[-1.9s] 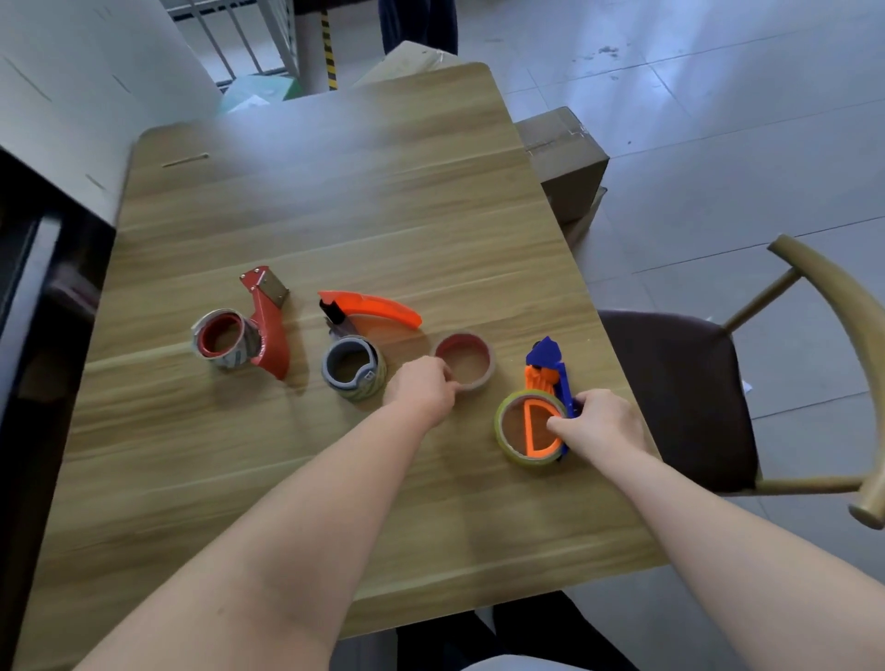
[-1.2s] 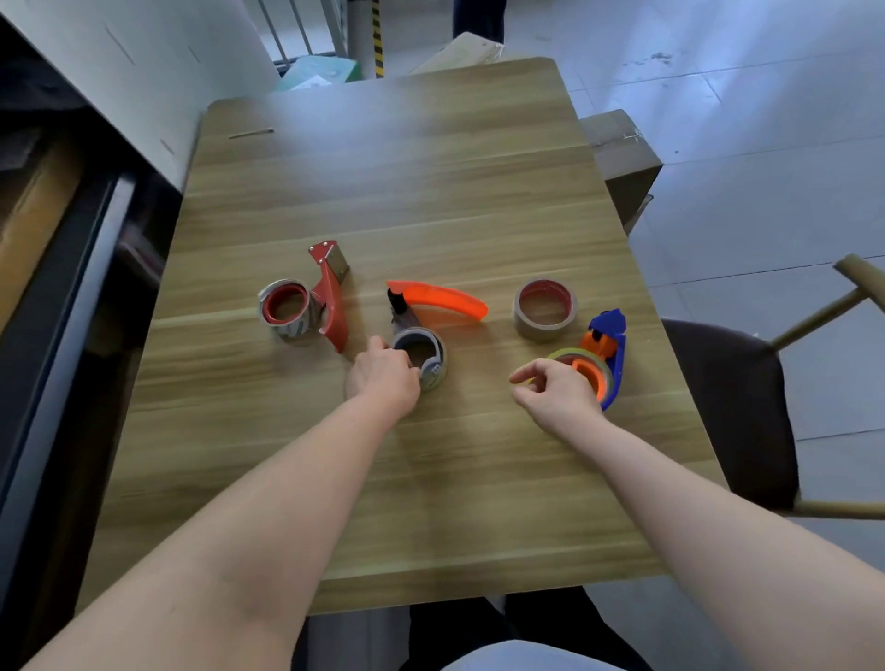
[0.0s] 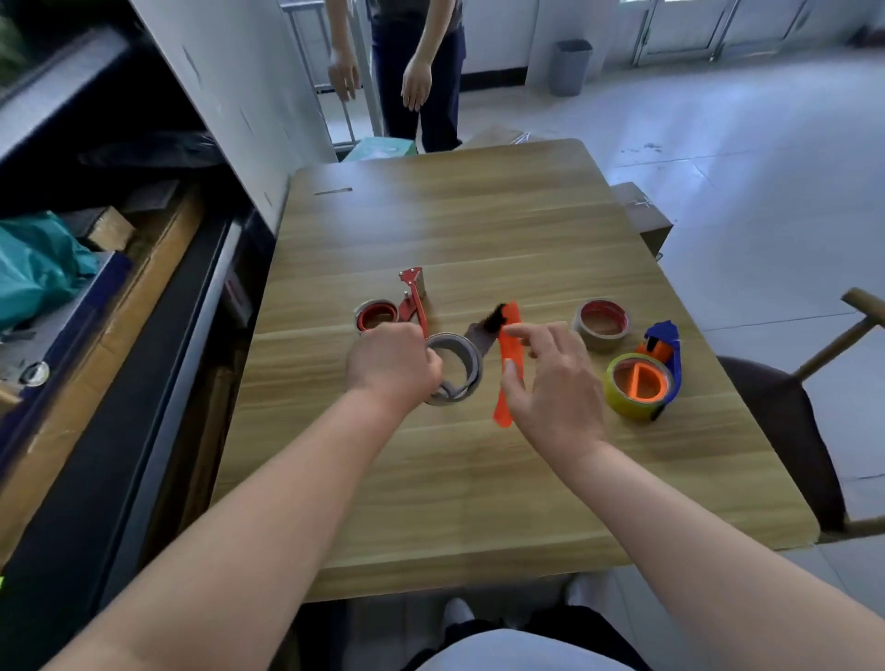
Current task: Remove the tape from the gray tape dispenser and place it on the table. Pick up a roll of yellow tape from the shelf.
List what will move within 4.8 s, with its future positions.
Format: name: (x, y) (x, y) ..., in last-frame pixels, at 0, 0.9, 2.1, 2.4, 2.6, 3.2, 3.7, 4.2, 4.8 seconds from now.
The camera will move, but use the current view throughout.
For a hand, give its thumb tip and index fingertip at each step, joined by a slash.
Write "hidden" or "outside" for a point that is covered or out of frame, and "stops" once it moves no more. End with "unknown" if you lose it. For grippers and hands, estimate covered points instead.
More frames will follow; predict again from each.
gray tape dispenser with orange cover: (481, 351) (503, 311) (503, 304) (554, 356) (576, 330) (672, 328) (594, 325) (447, 359) (361, 659)
clear tape roll with green print: (451, 371) (482, 363) (492, 341) (474, 326) (470, 393) (540, 358) (546, 342) stops
left hand: (426, 345)/(413, 350) (453, 335)/(438, 330) (458, 326)/(460, 324) (448, 306)/(448, 335) (441, 379)/(440, 394) (524, 369)/(525, 372) (503, 328)/(502, 324) (420, 350)/(436, 372) outside
right hand: (505, 362)/(502, 330) (476, 350)/(474, 352) (540, 323)/(507, 328) (566, 366)/(552, 363) (594, 354)/(579, 343) (699, 331)/(672, 327) (602, 324)/(592, 323) (462, 359)/(447, 360) (389, 651)/(365, 633)

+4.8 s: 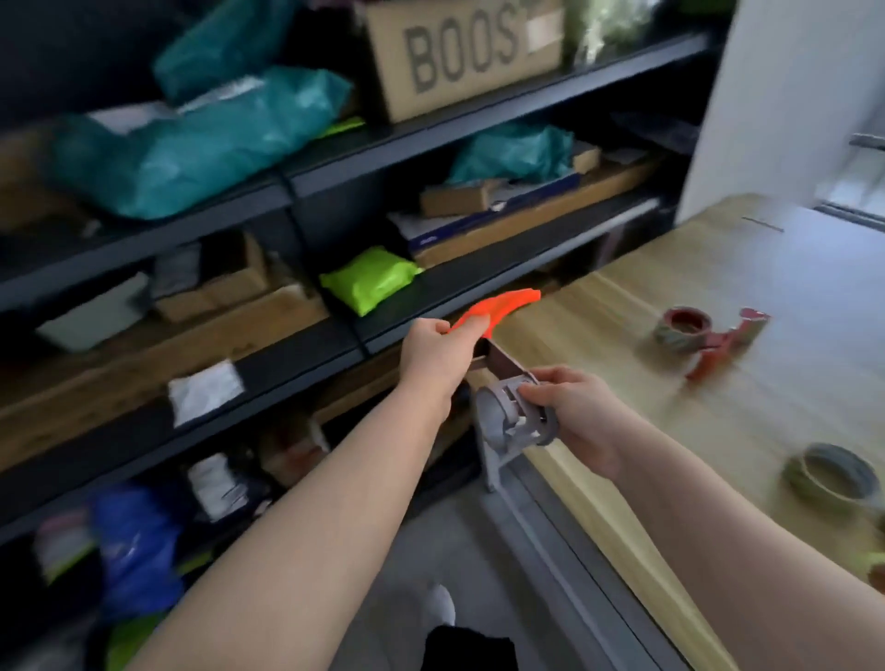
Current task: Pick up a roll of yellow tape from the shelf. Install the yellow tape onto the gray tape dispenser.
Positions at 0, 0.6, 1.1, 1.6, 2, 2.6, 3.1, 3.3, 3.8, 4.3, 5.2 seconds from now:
gray tape dispenser with orange cover: (507, 380) (97, 515) outside outside outside outside outside outside outside outside (160, 470)
yellow tape roll: hidden outside outside outside outside outside outside outside outside outside (61, 454)
left hand: (488, 308)/(459, 322) outside outside outside outside outside outside outside outside outside (43, 457)/(79, 454)
right hand: (519, 390)/(515, 383) (106, 513)/(91, 518) outside outside outside outside outside outside outside outside (138, 443)/(185, 433)

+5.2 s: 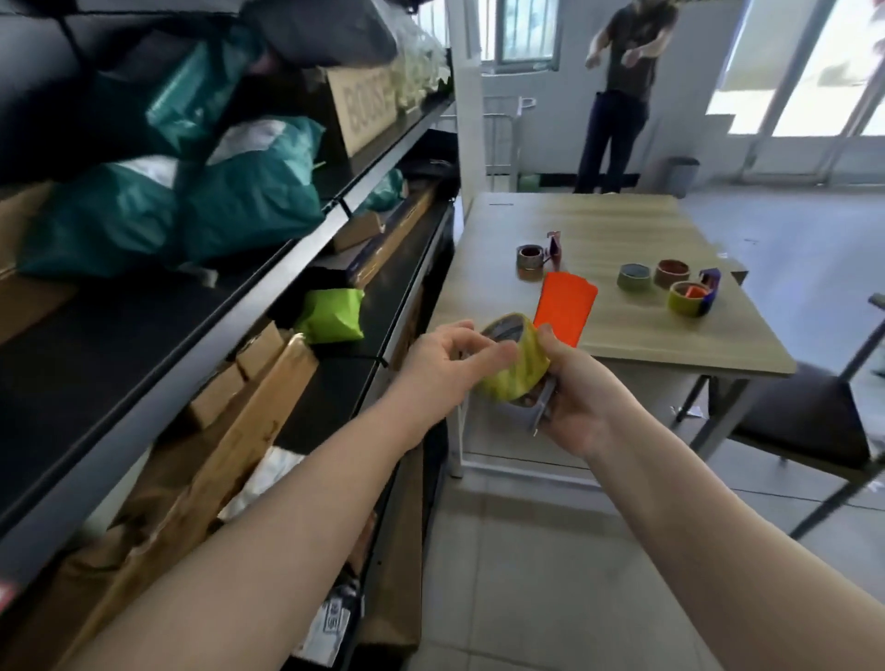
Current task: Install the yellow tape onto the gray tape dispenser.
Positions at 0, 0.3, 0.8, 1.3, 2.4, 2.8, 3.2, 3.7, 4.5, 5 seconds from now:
gray tape dispenser with orange cover: (557, 332) (567, 304) (607, 267) (640, 221) (576, 180) (580, 182) (585, 176) (614, 160) stops
yellow tape roll: (510, 356) (519, 316) (573, 264) (614, 208) (565, 204) (572, 202) (588, 195) (607, 180) (608, 185) (609, 188)
left hand: (521, 347)/(509, 357) (522, 335)/(518, 329) (574, 279)/(570, 280) (619, 226)/(613, 224) (551, 197)/(560, 204) (569, 184)/(567, 194) (592, 179)/(571, 191) (586, 165)/(580, 182) (592, 166)/(609, 168) (597, 167)/(609, 171)
right hand: (535, 324)/(509, 341) (571, 296)/(532, 319) (596, 284)/(583, 283) (630, 245)/(615, 228) (574, 191)/(570, 179) (573, 193)/(578, 184) (578, 200)/(586, 178) (617, 176)/(613, 164) (626, 165)/(605, 172) (625, 170)/(603, 174)

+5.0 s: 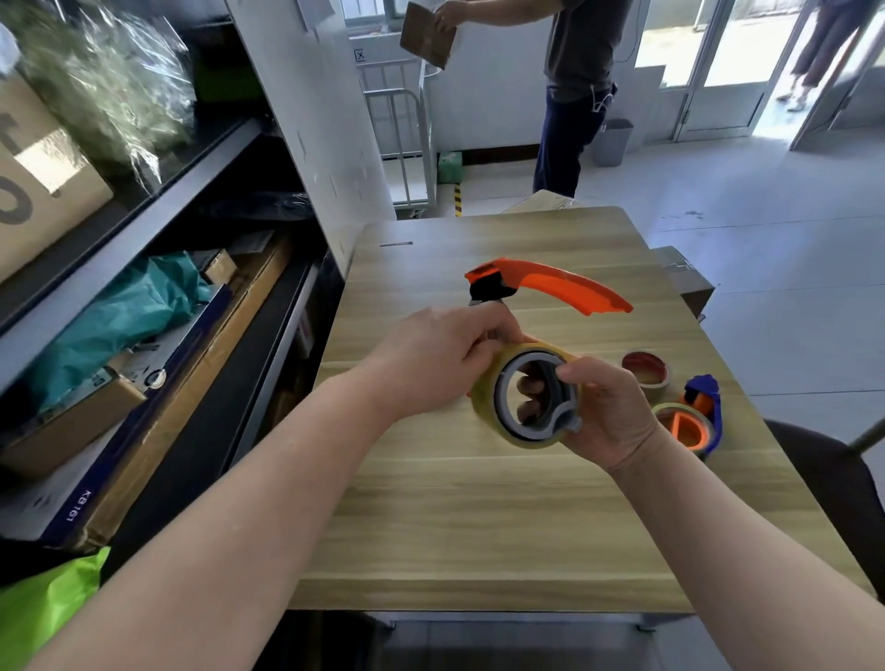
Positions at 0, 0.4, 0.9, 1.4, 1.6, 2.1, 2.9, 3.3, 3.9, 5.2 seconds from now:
gray tape dispenser with orange cover: (532, 336) (539, 320) (531, 293) (535, 293) (527, 297) (582, 294) (571, 319) (556, 317) (535, 321) (530, 322)
yellow tape roll: (527, 393) (534, 373) (510, 346) (515, 347) (496, 362) (514, 357) (519, 338) (522, 351) (491, 359) (504, 367)
left hand: (495, 335)/(523, 338) (480, 327)/(485, 330) (521, 350)/(494, 338) (533, 381)/(486, 335) (492, 360)/(483, 341) (484, 320)/(498, 344) (520, 386)/(521, 346) (497, 309)/(474, 304) (459, 302)/(479, 343) (488, 360)/(481, 326)
right hand: (558, 375)/(511, 357) (573, 366)/(530, 343) (538, 324)/(521, 308) (571, 311)/(533, 317) (539, 333)/(519, 306) (567, 329)/(561, 303) (555, 340)/(525, 320) (568, 319)/(530, 319) (533, 341)/(501, 342) (532, 329)/(513, 335)

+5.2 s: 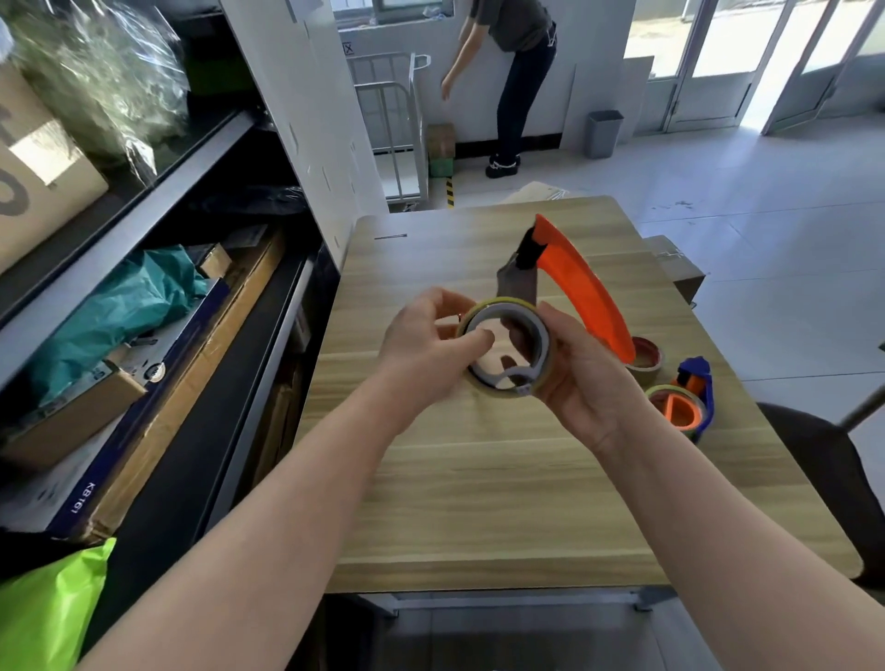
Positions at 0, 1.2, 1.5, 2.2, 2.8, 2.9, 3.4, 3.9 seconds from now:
gray tape dispenser with orange cover: (528, 302) (548, 339) (549, 354) (537, 374) (538, 369) (538, 368) (542, 371) (539, 380)
yellow tape roll: (503, 346) (511, 370) (520, 396) (508, 425) (518, 433) (518, 435) (529, 446) (541, 457)
left hand: (489, 339)/(480, 307) (495, 338)/(519, 304) (528, 378)/(512, 307) (501, 336)/(509, 332) (517, 280)/(523, 273) (533, 275)/(538, 270) (543, 271)/(551, 270) (541, 268)/(544, 266)
right hand: (530, 308)/(512, 315) (529, 357)/(513, 328) (537, 399)/(513, 347) (529, 425)/(508, 379) (542, 434)/(508, 403) (538, 433)/(503, 403) (544, 434)/(498, 413) (552, 443)/(509, 425)

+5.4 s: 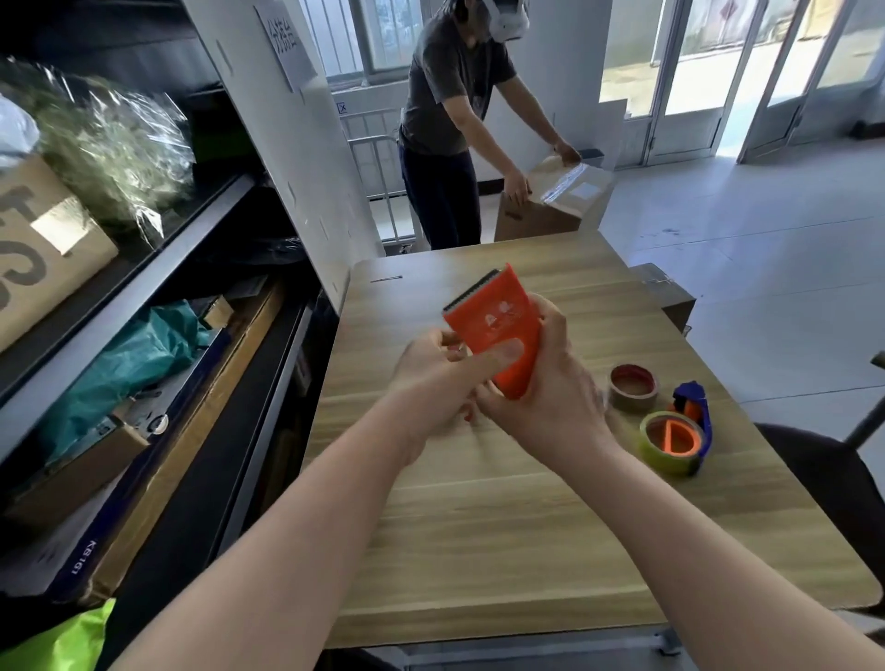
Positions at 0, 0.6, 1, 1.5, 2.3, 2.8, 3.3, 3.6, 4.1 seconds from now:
gray tape dispenser with orange cover: (498, 332) (488, 371) (478, 401) (493, 424) (517, 380) (512, 358) (513, 355) (512, 362) (526, 372)
left hand: (528, 343)/(488, 341) (451, 288)/(447, 298) (460, 308)/(460, 315) (437, 275)/(430, 276) (521, 359)/(526, 346) (496, 334)/(490, 296) (496, 319)/(486, 328) (516, 323)/(488, 330) (506, 332)/(498, 341)
right hand: (470, 382)/(521, 295) (487, 393)/(506, 314) (474, 411)/(487, 341) (486, 467)/(499, 369) (509, 390)/(489, 357) (513, 329)/(496, 332) (517, 328)/(518, 310) (506, 342)/(521, 316) (508, 403)/(526, 327)

